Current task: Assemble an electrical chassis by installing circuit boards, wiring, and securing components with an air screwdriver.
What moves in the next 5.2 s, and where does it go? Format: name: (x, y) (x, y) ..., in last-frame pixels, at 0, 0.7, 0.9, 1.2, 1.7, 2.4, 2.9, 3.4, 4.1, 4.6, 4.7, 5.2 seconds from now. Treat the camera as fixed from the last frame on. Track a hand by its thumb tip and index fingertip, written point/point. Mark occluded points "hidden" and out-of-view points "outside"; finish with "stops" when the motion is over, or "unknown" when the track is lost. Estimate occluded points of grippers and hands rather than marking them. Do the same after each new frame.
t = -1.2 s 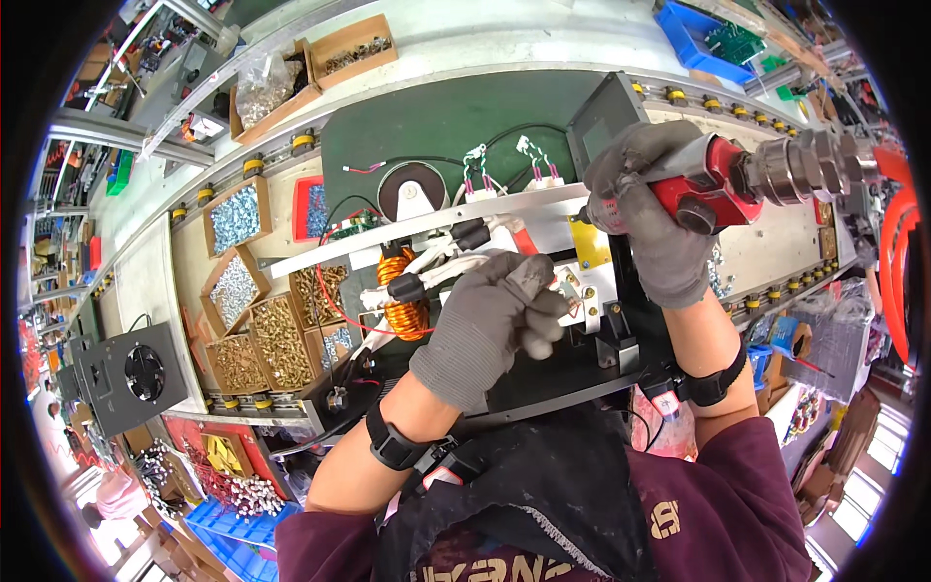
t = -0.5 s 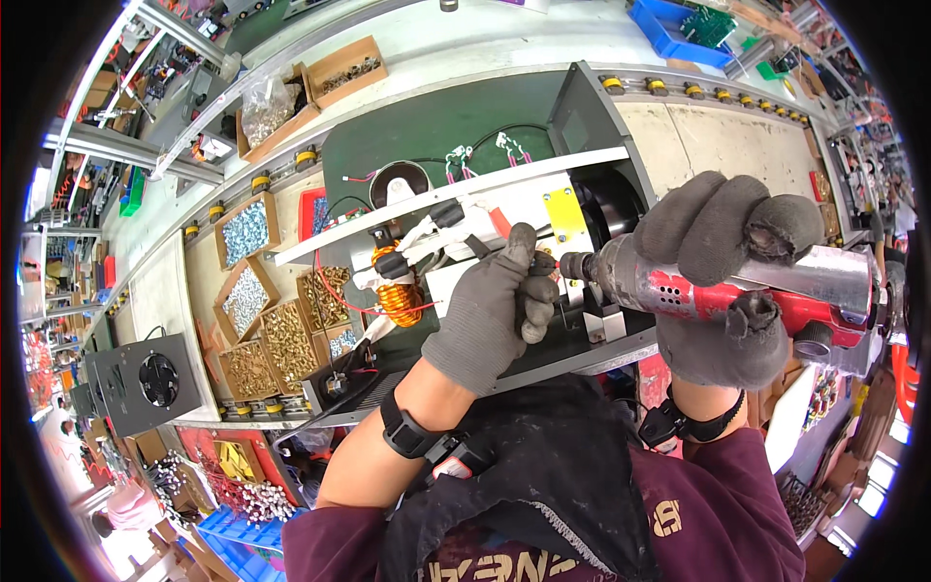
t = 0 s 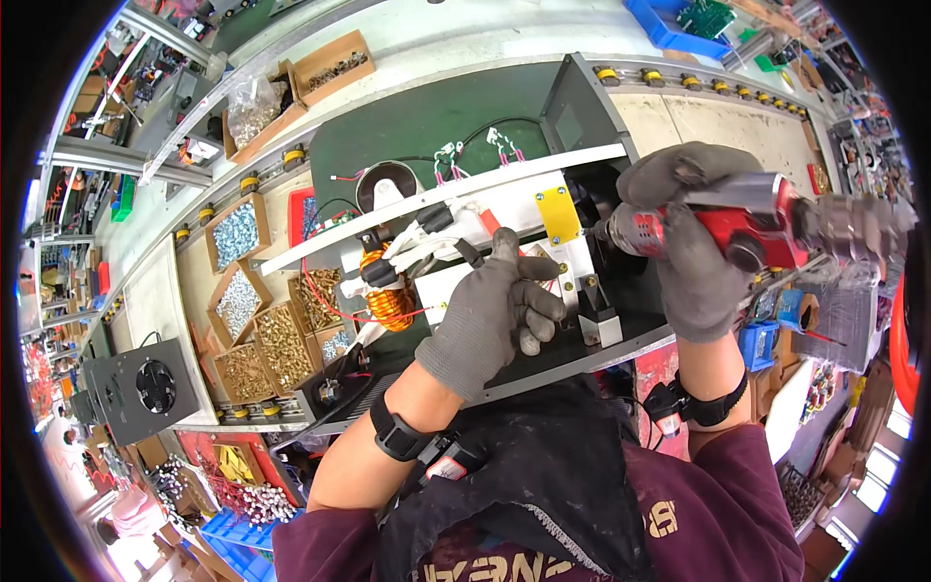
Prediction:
red and silver air screwdriver: (713, 223) (685, 205) (674, 208) (678, 159) (651, 132) (680, 153) (665, 274) (612, 270) (740, 364) (662, 403) (696, 423) hidden
dark metal electrical chassis with orange coil: (480, 259) (480, 259) (480, 259) (480, 259) (480, 259) (480, 259) (480, 259) (484, 269) (496, 269) (651, 234) (687, 231) (728, 212)
left hand: (502, 226)/(551, 277) (512, 230)/(554, 281) (513, 234)/(555, 282) (513, 234)/(557, 284) (516, 235)/(558, 285) (424, 318)/(449, 317) (356, 290)/(382, 284) (389, 264)/(403, 198) (402, 224)/(390, 197) (630, 182)/(620, 146) (686, 169)/(670, 133) (369, 258)/(375, 242)
right hand: (654, 215)/(675, 162) (635, 194)/(650, 173) (623, 203)/(636, 172) (638, 152)/(639, 112) (625, 121)/(624, 86) (653, 111)/(649, 86) (636, 253)/(654, 200) (552, 274)/(560, 233) (712, 363)/(725, 354) (646, 389)/(662, 371) (592, 402)/(601, 386) (670, 298)/(674, 287)

